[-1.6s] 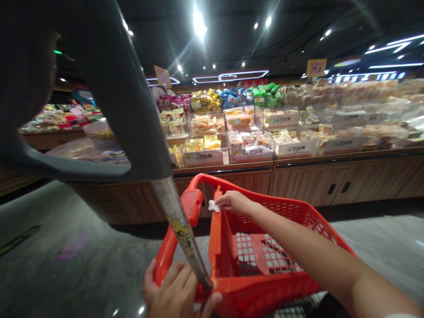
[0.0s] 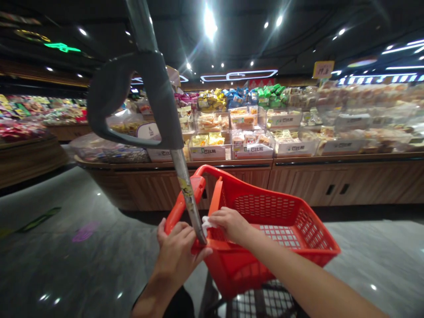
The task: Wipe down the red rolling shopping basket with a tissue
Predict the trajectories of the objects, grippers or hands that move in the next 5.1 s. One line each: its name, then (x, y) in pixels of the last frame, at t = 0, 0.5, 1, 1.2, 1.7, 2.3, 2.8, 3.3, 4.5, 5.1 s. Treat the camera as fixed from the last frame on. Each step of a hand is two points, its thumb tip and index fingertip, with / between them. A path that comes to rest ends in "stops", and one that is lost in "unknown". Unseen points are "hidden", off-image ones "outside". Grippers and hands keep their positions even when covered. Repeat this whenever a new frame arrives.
white tissue: (207, 223) (230, 245) (233, 285) (232, 294) (237, 289) (247, 295) outside (257, 295) outside (267, 312)
left hand: (209, 248)/(203, 241) (209, 262)/(199, 244) (221, 284)/(224, 281) (222, 290)/(224, 289) (228, 290)/(226, 289) (233, 277)/(232, 276) (252, 306)/(251, 302) (233, 283)/(231, 281) outside/(257, 274) (247, 301)/(228, 259)
right hand: (215, 228)/(207, 230) (239, 251)/(231, 245) (244, 267)/(247, 267) (244, 248)/(247, 253) (241, 237)/(244, 243) (265, 294)/(265, 303) (277, 285)/(278, 294) (295, 291)/(292, 283) outside/(268, 289) (296, 312)/(293, 265)

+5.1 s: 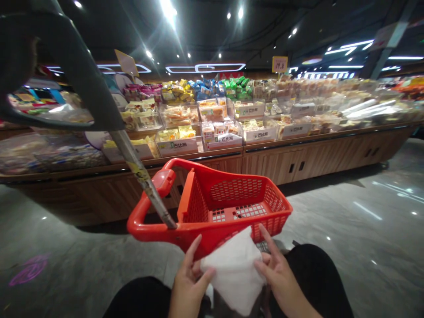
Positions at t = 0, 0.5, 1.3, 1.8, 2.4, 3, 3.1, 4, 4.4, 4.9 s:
white tissue: (235, 269) (237, 296) (232, 264) (221, 266) (199, 231) (207, 230) (200, 231) (229, 225) stops
left hand: (216, 266)/(201, 239) (224, 317)/(223, 295) (215, 284)/(217, 265) (210, 270)/(211, 277) (171, 231)/(166, 222) (173, 231)/(168, 224) (172, 231)/(167, 224) (172, 232)/(161, 223) (200, 226)/(204, 219) (200, 227)/(202, 220)
right hand: (255, 260)/(256, 230) (250, 284)/(248, 281) (234, 258)/(228, 253) (234, 249)/(223, 251) (214, 232)/(198, 220) (213, 236)/(198, 222) (209, 235)/(195, 222) (237, 233)/(225, 219) stops

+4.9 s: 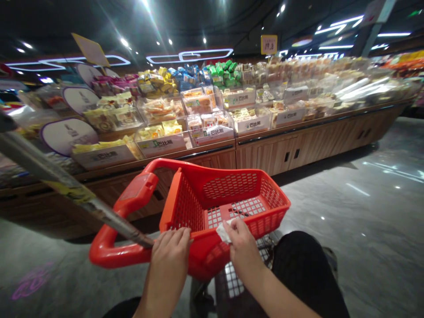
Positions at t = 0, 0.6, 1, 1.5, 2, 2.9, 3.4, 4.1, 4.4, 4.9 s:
red rolling shopping basket: (212, 209) (211, 211) (210, 212) (206, 211) (204, 212) (201, 212) (194, 211) stops
white tissue: (224, 231) (227, 230) (252, 219) (255, 221) (256, 222) (256, 224) (244, 231) (262, 229) (258, 232) (268, 231)
left hand: (188, 239)/(191, 229) (187, 238)/(188, 230) (186, 236)/(187, 229) (175, 233)/(177, 226) (173, 233)/(174, 227) (165, 234)/(168, 228) (217, 235)/(213, 223) (216, 229)/(214, 226) (216, 229)/(213, 227) (211, 232)/(209, 229)
right hand: (233, 241)/(217, 225) (240, 237)/(225, 222) (259, 227)/(246, 214) (262, 229)/(248, 214) (263, 231)/(249, 215) (267, 233)/(252, 216) (257, 243)/(240, 222) (272, 238)/(255, 220) (273, 239)/(256, 222) (278, 240)/(260, 223)

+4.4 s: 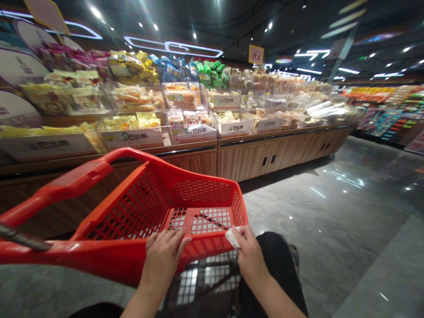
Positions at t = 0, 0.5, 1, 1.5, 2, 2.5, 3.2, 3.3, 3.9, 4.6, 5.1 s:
red rolling shopping basket: (160, 217) (161, 216) (154, 216) (151, 217) (150, 221) (152, 223) (152, 227) (151, 229) (148, 229) (154, 227) (156, 223)
white tissue: (233, 237) (242, 236) (240, 232) (239, 240) (239, 249) (240, 252) (232, 270) (229, 277) (218, 278) (228, 260) (233, 245)
left hand: (188, 236)/(185, 234) (183, 239)/(181, 236) (172, 244)/(173, 241) (167, 248)/(168, 244) (160, 256)/(162, 251) (158, 260)/(161, 253) (161, 260)/(160, 251) (181, 273)/(181, 260) (210, 299)/(201, 307) (205, 303)/(195, 315) (200, 303)/(188, 317)
right hand: (246, 243)/(231, 226) (250, 243)/(235, 227) (249, 241)/(234, 230) (246, 245)/(232, 235) (247, 252)/(232, 241) (248, 256)/(233, 244) (242, 278)/(225, 265) (237, 286)/(220, 273) (230, 282)/(212, 269) (237, 264)/(221, 254) (241, 254)/(224, 243)

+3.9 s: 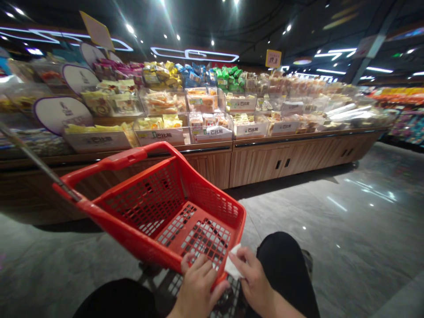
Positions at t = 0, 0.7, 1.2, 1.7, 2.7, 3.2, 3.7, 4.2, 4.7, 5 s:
red rolling shopping basket: (175, 212) (179, 211) (181, 208) (186, 209) (190, 208) (187, 208) stops
white tissue: (233, 262) (242, 248) (246, 236) (251, 236) (248, 234) (244, 233) (239, 249) (234, 257) (229, 248) (226, 255)
left hand: (226, 278)/(218, 283) (222, 280)/(214, 288) (217, 279)/(208, 288) (213, 286)/(200, 292) (199, 281)/(190, 285) (201, 278)/(194, 281) (211, 263)/(213, 268) (198, 274)/(200, 280) (188, 276)/(190, 280) (184, 275)/(186, 280)
right hand: (243, 267)/(228, 253) (250, 254)/(235, 242) (254, 245)/(239, 233) (257, 245)/(243, 233) (256, 244)/(241, 232) (253, 239)/(238, 230) (248, 253)/(233, 240) (243, 258)/(226, 250) (238, 252)/(222, 243) (235, 259)/(219, 250)

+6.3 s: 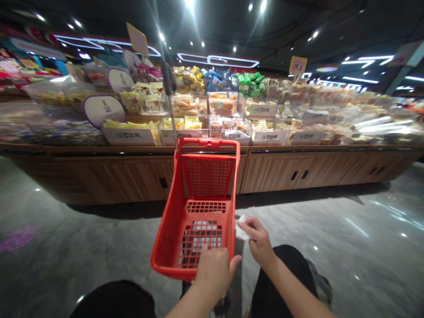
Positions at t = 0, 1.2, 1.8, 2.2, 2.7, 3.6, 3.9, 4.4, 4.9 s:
red rolling shopping basket: (202, 209) (197, 215) (195, 219) (197, 222) (203, 220) (200, 218) (199, 219) (198, 222) (201, 223)
white tissue: (242, 229) (226, 241) (226, 233) (226, 240) (229, 238) (231, 221) (229, 225) (231, 217) (233, 221)
left hand: (237, 257)/(228, 262) (217, 273)/(214, 284) (208, 287)/(204, 298) (202, 298)/(197, 309) (199, 292)/(195, 304) (212, 251)/(211, 254) (207, 252)/(207, 260) (201, 259)/(200, 269) (196, 261)/(193, 270)
right hand: (248, 237)/(235, 226) (235, 247)/(219, 238) (234, 242)/(218, 232) (234, 247)/(218, 237) (237, 244)/(221, 234) (238, 228)/(225, 218) (235, 228)/(222, 220) (238, 224)/(224, 216) (241, 227)/(227, 219)

